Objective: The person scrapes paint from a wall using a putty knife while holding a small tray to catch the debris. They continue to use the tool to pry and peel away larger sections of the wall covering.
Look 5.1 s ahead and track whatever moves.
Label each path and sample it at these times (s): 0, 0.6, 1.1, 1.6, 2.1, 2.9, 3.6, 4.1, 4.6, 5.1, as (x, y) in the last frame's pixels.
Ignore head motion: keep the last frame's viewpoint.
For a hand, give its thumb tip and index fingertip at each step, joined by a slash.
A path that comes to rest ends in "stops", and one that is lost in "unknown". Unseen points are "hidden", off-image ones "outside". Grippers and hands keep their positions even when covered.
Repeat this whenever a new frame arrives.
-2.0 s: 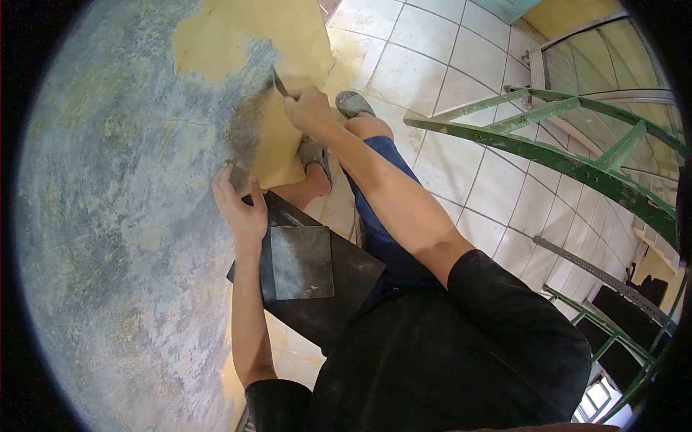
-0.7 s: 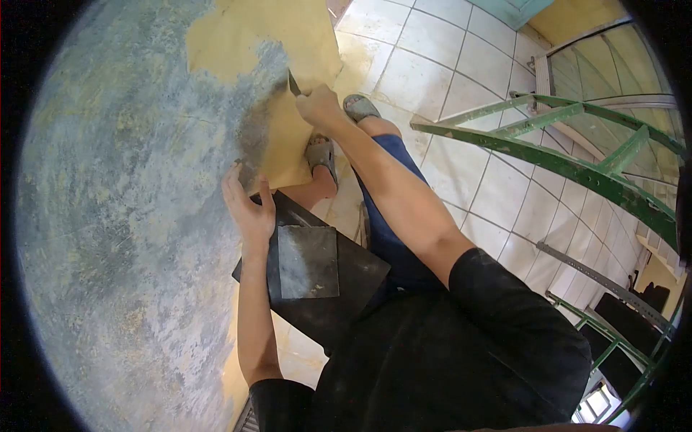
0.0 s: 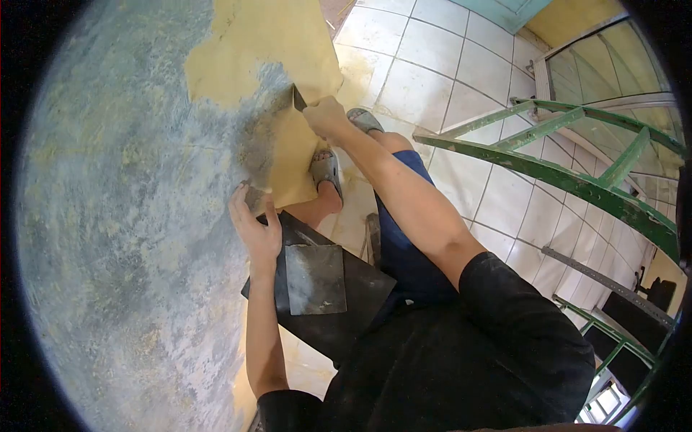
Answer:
right hand: (309, 113)/(309, 123) (304, 113)/(305, 119) (307, 113)/(309, 123) (307, 110)/(307, 116) (308, 112)/(310, 116) (306, 107)/(305, 111) (293, 112)/(300, 118) (298, 115)/(302, 120) (302, 116)/(305, 126) (300, 125)/(301, 136)

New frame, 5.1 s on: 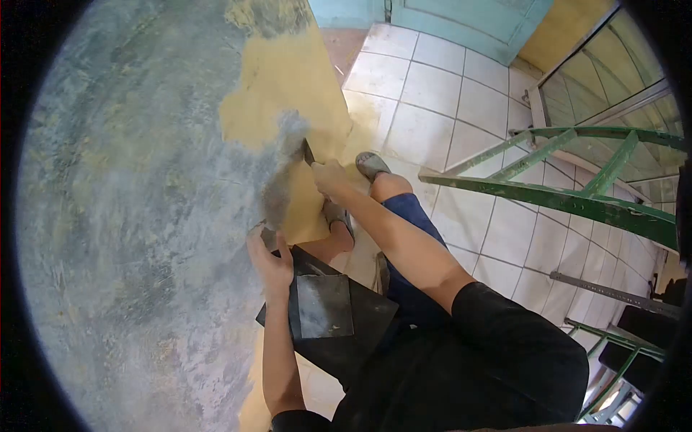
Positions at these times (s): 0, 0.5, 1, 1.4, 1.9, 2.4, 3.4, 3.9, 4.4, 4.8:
metal putty knife with handle: (311, 160) (298, 171) (296, 169) (300, 165) (295, 166) (300, 164) (303, 166) (296, 168) (290, 173) (291, 162)
small flat metal scraper blade: (269, 238) (270, 242) (269, 242) (270, 241) (270, 240) (272, 240) (274, 241) (277, 249) (278, 200) hidden
left hand: (278, 235)/(264, 226) (279, 237)/(264, 228) (278, 237)/(265, 229) (279, 236)/(266, 228) (278, 235)/(265, 226) (282, 233)/(268, 226) (283, 237)/(269, 229) (293, 256)/(290, 258) (288, 189)/(283, 197) (290, 151)/(288, 166)
right hand: (314, 167)/(316, 177) (307, 184)/(305, 175) (304, 180)/(302, 170) (303, 175)/(300, 170) (303, 175)/(301, 172) (300, 173)/(303, 178) (309, 181)/(308, 176) (304, 189)/(303, 172) (301, 195)/(299, 186) (308, 189)/(308, 186)

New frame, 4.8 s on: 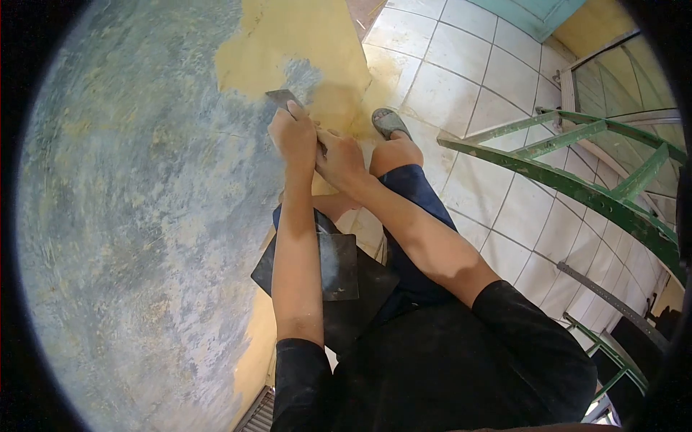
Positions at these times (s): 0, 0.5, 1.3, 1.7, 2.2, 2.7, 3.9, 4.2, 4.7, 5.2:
metal putty knife with handle: (296, 113) (296, 113) (302, 116) (296, 116) (300, 102) (305, 98) (312, 96) (310, 111) stops
left hand: (295, 101)/(294, 118) (294, 97)/(296, 119) (298, 101)/(298, 119) (291, 102)/(291, 117) (295, 87)/(295, 105) (301, 83)/(297, 98) (309, 82)/(305, 93) (304, 95)/(300, 107) stops
right hand: (313, 143)/(314, 139) (310, 148)/(313, 140) (315, 143)/(320, 129) (313, 144)/(313, 151) (315, 129)/(315, 142) (320, 125)/(325, 126) (327, 114)/(326, 105) (323, 132)/(323, 122) stops

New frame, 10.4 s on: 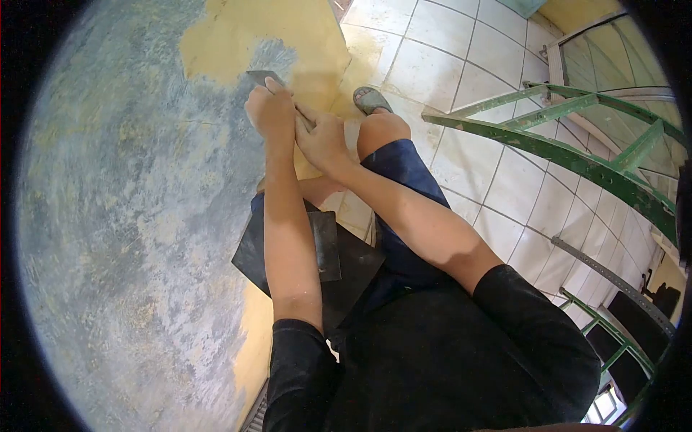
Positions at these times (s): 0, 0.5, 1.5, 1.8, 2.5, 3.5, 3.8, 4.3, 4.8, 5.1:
metal putty knife with handle: (279, 94) (281, 84) (279, 94) (279, 86) (279, 94) (279, 89) (277, 93) (278, 74) (278, 86) (275, 91)
left hand: (272, 79)/(270, 92) (275, 66)/(274, 83) (272, 77)/(270, 91) (273, 69)/(271, 84) (272, 77)/(271, 92) (273, 73)/(271, 87) (269, 80)/(269, 90) (272, 58)/(269, 76) (273, 69)/(271, 85) (268, 73)/(268, 89)
right hand: (293, 116)/(297, 101) (299, 105)/(302, 92) (291, 119)/(294, 103) (291, 110)/(293, 97) (294, 116)/(294, 102) (295, 112)/(294, 98) (292, 117)/(294, 103) (290, 100)/(292, 89) (292, 111)/(296, 97) (289, 117)/(293, 102)

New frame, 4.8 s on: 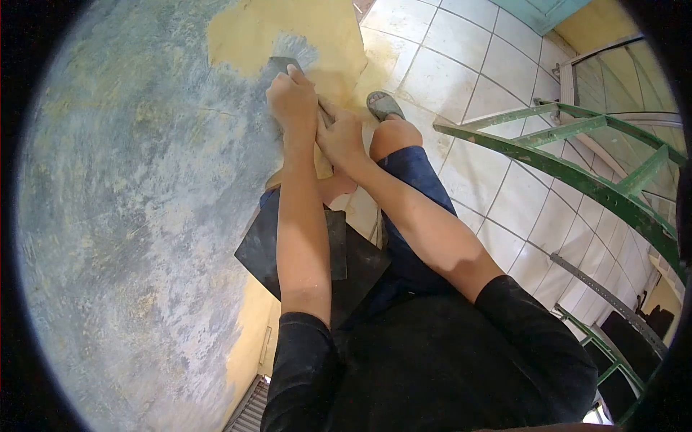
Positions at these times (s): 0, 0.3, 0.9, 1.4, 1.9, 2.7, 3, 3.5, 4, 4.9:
metal putty knife with handle: (301, 83) (297, 87) (300, 77) (296, 84) (299, 79) (284, 74) (291, 65) (277, 101) (290, 64) (287, 51)
left hand: (296, 66)/(292, 81) (292, 69)/(289, 86) (296, 62)/(291, 76) (291, 64)/(288, 80) (293, 62)/(291, 79) (277, 56)/(276, 74) (286, 47)/(287, 68) (267, 80)/(271, 99) (283, 47)/(285, 68) (283, 41)/(275, 52)
right hand: (314, 110)/(318, 96) (310, 115)/(314, 101) (315, 104)/(317, 90) (310, 110)/(313, 96) (312, 107)/(315, 91) (294, 110)/(298, 93) (304, 98)/(307, 80) (295, 132)/(297, 112) (305, 99)/(307, 80) (296, 90)/(300, 73)

